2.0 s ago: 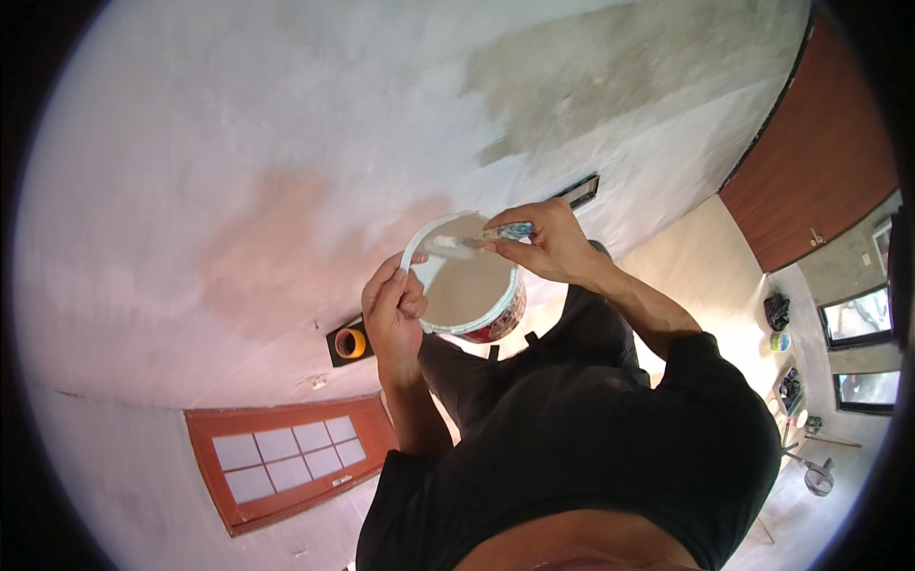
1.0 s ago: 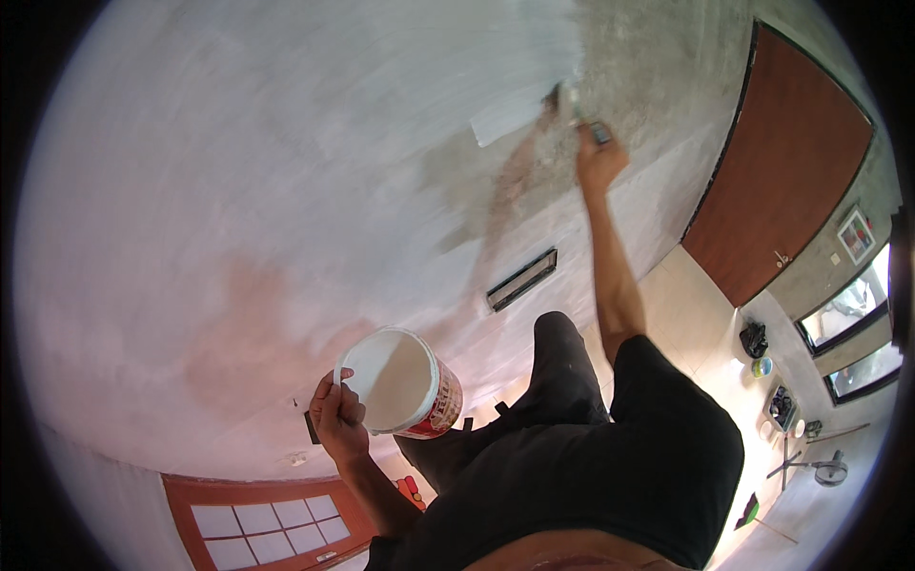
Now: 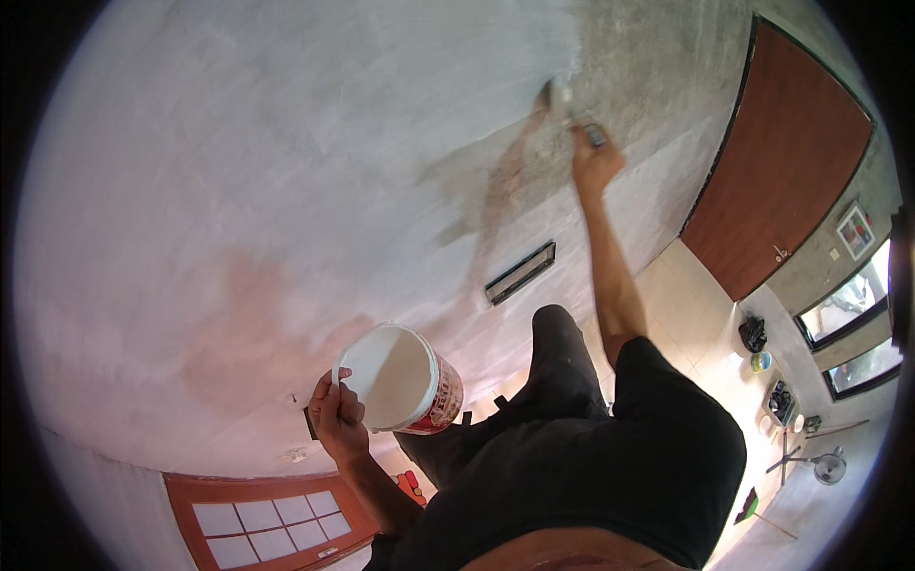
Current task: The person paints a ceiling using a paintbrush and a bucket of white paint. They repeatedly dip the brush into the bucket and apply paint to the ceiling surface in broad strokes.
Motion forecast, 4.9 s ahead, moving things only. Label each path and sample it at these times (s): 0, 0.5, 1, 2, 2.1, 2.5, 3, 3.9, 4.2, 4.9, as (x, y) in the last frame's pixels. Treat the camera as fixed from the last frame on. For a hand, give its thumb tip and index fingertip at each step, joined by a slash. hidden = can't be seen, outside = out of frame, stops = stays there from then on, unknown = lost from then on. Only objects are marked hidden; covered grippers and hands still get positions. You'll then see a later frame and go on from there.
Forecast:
white paint bucket with red label: (399, 380) (397, 382) (408, 382) (394, 395) (403, 390) (416, 383) (417, 381) (403, 404) (406, 387) (432, 376)
paintbrush with paint-stained blue handle: (573, 113) (474, 163) (613, 83) (563, 134) (514, 171) (413, 224) (628, 114) (466, 321) (424, 360) (424, 372)
left hand: (331, 386)/(342, 374) (327, 390)/(337, 378) (324, 380)/(334, 366) (372, 387)/(380, 368) (378, 389)/(386, 371) (346, 392)/(355, 380) (352, 380)/(360, 370) (376, 384)/(388, 370) (378, 385)/(388, 369) (383, 382)/(399, 371)
right hand: (571, 131)/(580, 128) (495, 176)/(497, 169) (612, 97)/(620, 98) (569, 143)/(572, 143) (522, 179)/(528, 175) (436, 233)/(435, 219) (624, 122)/(628, 123) (491, 316)/(486, 299) (436, 359)/(429, 348) (438, 374)/(439, 369)

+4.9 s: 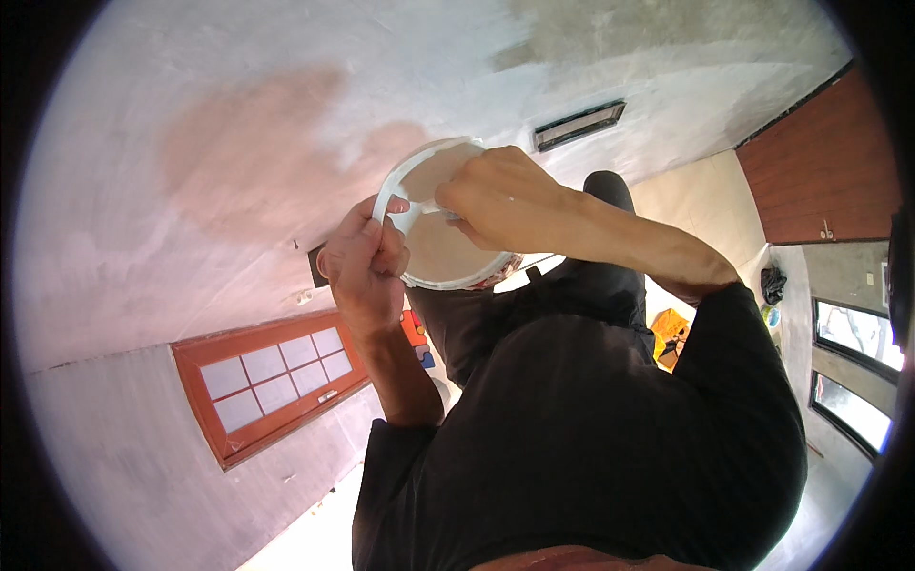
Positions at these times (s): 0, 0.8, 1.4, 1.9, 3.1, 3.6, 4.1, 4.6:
white paint bucket with red label: (449, 217) (453, 214) (448, 219) (451, 215) (412, 228) (410, 249) (410, 241) (413, 241)
paintbrush with paint-stained blue handle: (436, 210) (447, 178) (461, 210) (473, 165) (617, 1) (485, 35) outside (569, 11)
left hand: (367, 224)/(395, 205) (364, 215)/(386, 192) (376, 204)/(398, 177) (375, 207)/(400, 183) (322, 233)/(338, 216) (320, 257)/(334, 240) (314, 249)/(329, 233) (318, 247)/(334, 231)
right hand: (458, 215)/(462, 206) (467, 194)/(461, 174) (472, 198)/(472, 189) (491, 187)/(487, 160) (642, 16)/(638, 10) (495, 66)/(510, 47) (710, 5)/(710, 4) (589, 39)/(599, 26)

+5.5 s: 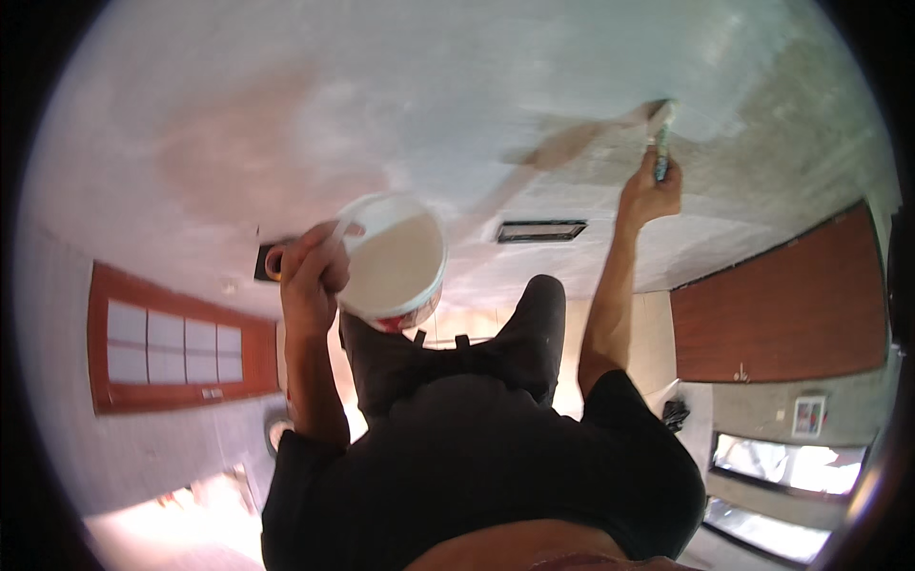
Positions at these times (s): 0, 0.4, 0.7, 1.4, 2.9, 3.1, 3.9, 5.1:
white paint bucket with red label: (390, 261) (390, 266) (385, 265) (389, 275) (451, 276) (461, 277) (451, 258) (446, 263)
paintbrush with paint-stained blue handle: (663, 137) (490, 129) (638, 136) (637, 130) (441, 261) (442, 266) (453, 265) (481, 229)
left hand: (327, 242)/(351, 230) (334, 242)/(362, 234) (301, 257)/(323, 241) (294, 239)/(314, 230) (400, 250)/(427, 243) (402, 255)/(432, 246) (393, 225)/(420, 217) (399, 227)/(426, 221)
right hand: (651, 148)/(657, 154) (517, 151)/(523, 141) (641, 149)/(646, 145) (649, 152)/(650, 147) (457, 268)/(459, 263) (460, 274)/(463, 273) (465, 263)/(467, 255) (495, 249)/(499, 231)

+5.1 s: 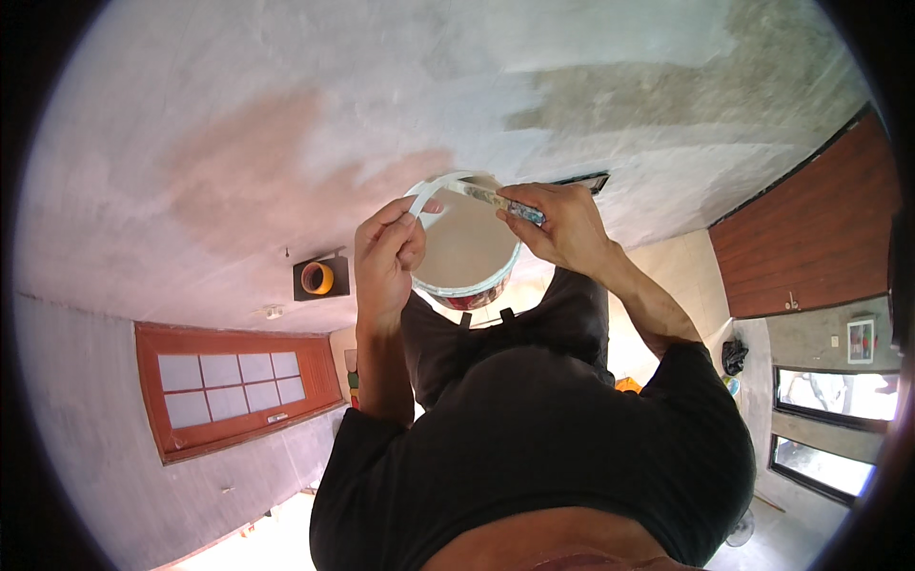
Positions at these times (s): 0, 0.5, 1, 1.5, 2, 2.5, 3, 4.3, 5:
white paint bucket with red label: (462, 241) (437, 236) (420, 241) (418, 248) (418, 246) (418, 248) (425, 246) (401, 254) (437, 245)
paintbrush with paint-stained blue handle: (489, 198) (615, 136) (705, 111) (504, 131) (682, 115) (604, 106) (709, 102) (539, 138) (463, 229)
left hand: (405, 217)/(431, 204) (359, 224)/(379, 209) (330, 230)/(345, 217) (317, 239)/(336, 226) (319, 240)/(336, 225) (314, 236)/(331, 225) (319, 234)/(335, 223) (340, 244)/(361, 224) (413, 225)/(439, 205)
right hand: (508, 215)/(508, 196) (650, 158)/(641, 145) (707, 122)/(707, 119) (521, 152)/(528, 134) (670, 128)/(677, 127) (623, 129)/(624, 122) (699, 111)/(706, 115) (574, 150)/(574, 143) (483, 236)/(481, 226)

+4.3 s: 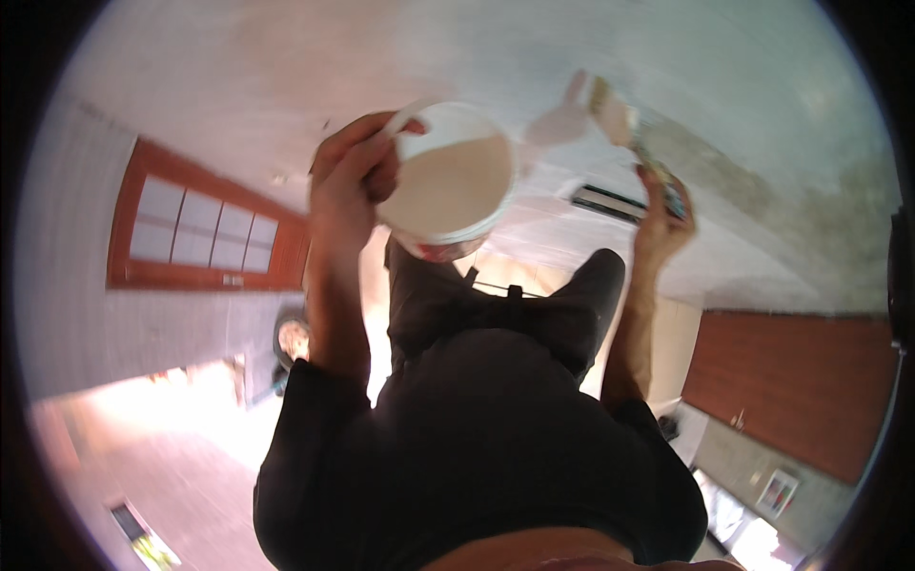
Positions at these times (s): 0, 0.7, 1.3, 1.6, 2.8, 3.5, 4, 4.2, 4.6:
white paint bucket with red label: (445, 180) (492, 190) (529, 210) (544, 196) (542, 204) (547, 202) (542, 201) (545, 200) (537, 199)
paintbrush with paint-stained blue handle: (633, 143) (517, 188) (571, 196) (559, 195) (569, 191) (565, 201) (618, 208) (576, 205) (601, 209)
left hand: (382, 136)/(416, 125) (478, 155)/(516, 149) (530, 172)/(560, 175) (511, 153)/(539, 150) (507, 147)/(539, 151) (504, 146)/(534, 148) (500, 144)/(527, 146) (508, 143)/(533, 146) (492, 135)/(514, 135)
right hand: (660, 175)/(663, 168) (535, 205)/(537, 194) (578, 218)/(581, 196) (574, 207)/(579, 197) (584, 209)/(586, 194) (584, 210)/(583, 198) (640, 226)/(636, 216) (598, 220)/(597, 208) (636, 225)/(631, 214)

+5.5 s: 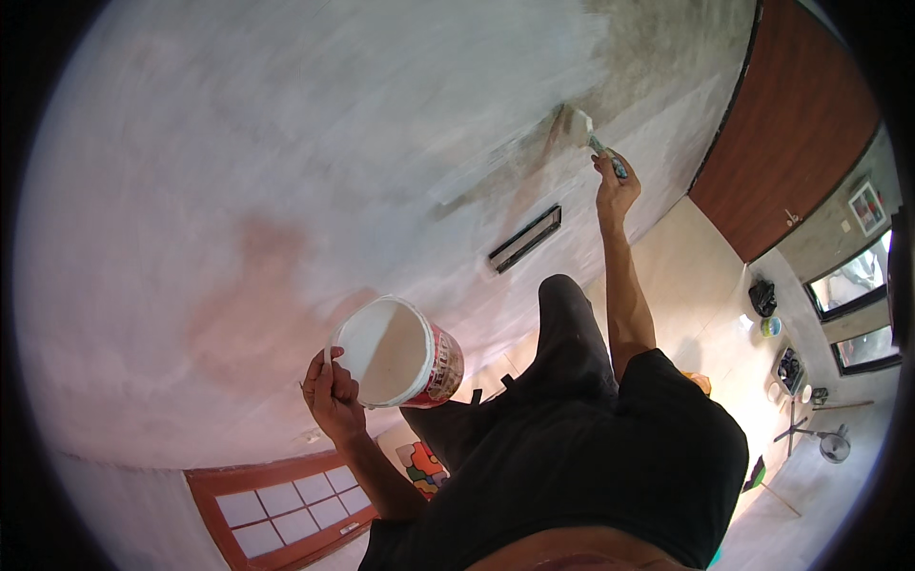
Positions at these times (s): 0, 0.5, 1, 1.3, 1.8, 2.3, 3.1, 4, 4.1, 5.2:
white paint bucket with red label: (396, 354) (390, 362) (392, 360) (391, 366) (394, 358) (390, 361) (389, 363) (384, 373) (385, 373) (433, 339)
paintbrush with paint-stained blue handle: (595, 143) (433, 253) (568, 164) (450, 243) (611, 123) (520, 182) (558, 140) (427, 341) (424, 340) (426, 309)
left hand: (324, 364)/(335, 350) (310, 375)/(322, 361) (309, 378)/(323, 364) (308, 381)/(319, 367) (306, 376)/(318, 362) (305, 375)/(318, 362) (306, 380)/(319, 366) (365, 360)/(379, 335) (366, 358)/(380, 334) (372, 348)/(388, 333)
right hand: (597, 157)/(597, 153) (459, 268)/(459, 253) (568, 186)/(573, 182) (470, 259)/(472, 247) (618, 136)/(619, 131) (541, 198)/(541, 189) (549, 163)/(561, 157) (443, 338)/(429, 329) (440, 338)/(426, 330) (447, 331)/(447, 324)

